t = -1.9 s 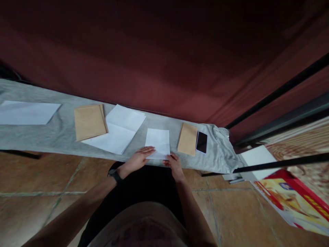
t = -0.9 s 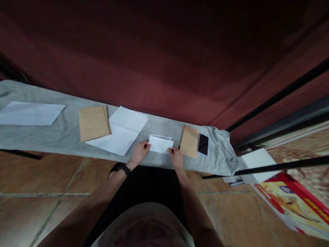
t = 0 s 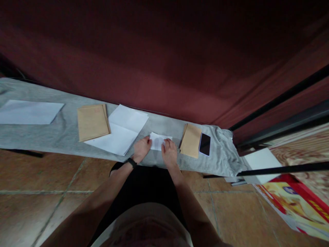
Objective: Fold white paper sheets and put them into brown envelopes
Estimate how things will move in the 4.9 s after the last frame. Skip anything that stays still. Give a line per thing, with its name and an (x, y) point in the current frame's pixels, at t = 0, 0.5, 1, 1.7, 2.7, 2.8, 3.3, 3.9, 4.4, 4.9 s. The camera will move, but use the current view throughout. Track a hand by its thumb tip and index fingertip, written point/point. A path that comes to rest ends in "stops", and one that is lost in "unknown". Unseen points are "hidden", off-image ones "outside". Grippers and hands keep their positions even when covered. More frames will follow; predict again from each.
left hand: (150, 141)/(149, 142) (150, 141)/(148, 140) (161, 149)/(159, 140) (156, 148)/(156, 139) (161, 144)/(160, 136) (159, 144)/(158, 135) (154, 144)/(152, 135) (153, 145)/(150, 136) (162, 159)/(163, 149) (160, 162)/(162, 151)
right hand: (164, 145)/(164, 140) (161, 148)/(163, 141) (162, 149)/(163, 141) (158, 146)/(160, 139) (164, 145)/(167, 138) (164, 145)/(167, 138) (164, 144)/(168, 138) (164, 154)/(169, 146) (165, 155)/(169, 147) (163, 159)/(164, 151)

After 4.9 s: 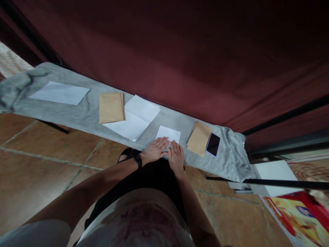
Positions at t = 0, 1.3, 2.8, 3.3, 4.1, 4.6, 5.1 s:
left hand: (166, 153)/(169, 143) (174, 141)/(173, 133) (164, 139)/(165, 130) (165, 138)/(164, 129) (165, 138)/(164, 129) (162, 139)/(162, 131) (165, 150)/(165, 140)
right hand: (169, 151)/(171, 143) (172, 151)/(176, 144) (164, 138)/(166, 133) (171, 136)/(176, 130) (169, 142)/(174, 136) (170, 144)/(176, 138) (170, 144)/(176, 138)

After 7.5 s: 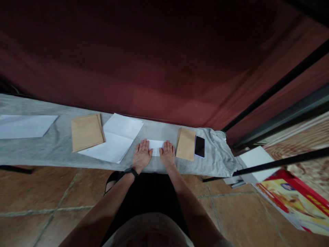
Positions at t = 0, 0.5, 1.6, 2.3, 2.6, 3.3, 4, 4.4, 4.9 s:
left hand: (151, 150)/(148, 142) (157, 150)/(156, 144) (149, 149)/(149, 145) (144, 147)/(144, 145) (147, 151)/(146, 153) (147, 154)/(146, 147) (158, 164)/(157, 152) (159, 166)/(157, 154) (158, 167)/(157, 154)
right hand: (160, 150)/(165, 143) (159, 154)/(162, 147) (158, 155)/(162, 147) (165, 150)/(162, 147) (168, 148)/(166, 142) (151, 162)/(153, 153) (153, 163)/(153, 153) (156, 163)/(158, 154) (161, 165)/(164, 155)

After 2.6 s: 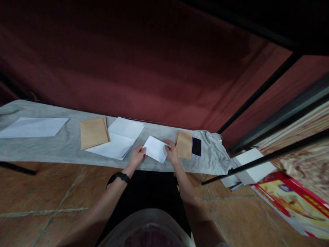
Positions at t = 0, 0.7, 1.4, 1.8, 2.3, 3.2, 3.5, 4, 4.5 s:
left hand: (148, 148)/(147, 151) (147, 152)/(146, 147) (158, 161)/(157, 150) (158, 163)/(157, 152) (158, 164)/(157, 153) (154, 162)/(155, 153) (153, 161)/(154, 152) (147, 159)/(146, 151) (161, 156)/(160, 149)
right hand: (167, 146)/(165, 141) (151, 160)/(153, 152) (153, 161)/(153, 152) (156, 161)/(157, 153) (161, 162)/(163, 154) (154, 161)/(155, 153) (154, 161)/(156, 154) (159, 161)/(162, 154) (160, 162)/(162, 155)

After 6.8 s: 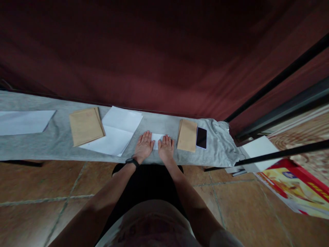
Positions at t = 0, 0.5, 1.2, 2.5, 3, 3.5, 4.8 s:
left hand: (153, 142)/(150, 133) (151, 142)/(152, 135) (151, 141)/(148, 133) (151, 147)/(149, 138) (160, 154)/(157, 143) (158, 155)/(158, 145) (159, 152)/(158, 144)
right hand: (159, 142)/(164, 136) (153, 141)/(156, 134) (161, 144)/(168, 137) (160, 154)/(166, 145) (161, 154)/(166, 145) stops

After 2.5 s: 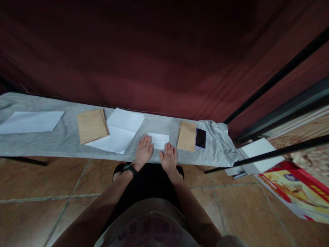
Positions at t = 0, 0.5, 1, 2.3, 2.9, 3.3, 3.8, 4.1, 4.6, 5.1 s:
left hand: (152, 145)/(150, 137) (160, 153)/(158, 143) (158, 154)/(159, 144) (160, 151)/(159, 143) (162, 144)/(161, 136) (154, 143)/(151, 135) stops
right hand: (161, 153)/(166, 144) (162, 153)/(166, 145) (162, 153)/(163, 146) (161, 154)/(164, 146) (161, 154)/(164, 145) (162, 151)/(164, 145) (157, 141)/(159, 136) (160, 141)/(165, 134) (162, 146)/(169, 140) (163, 148)/(169, 142)

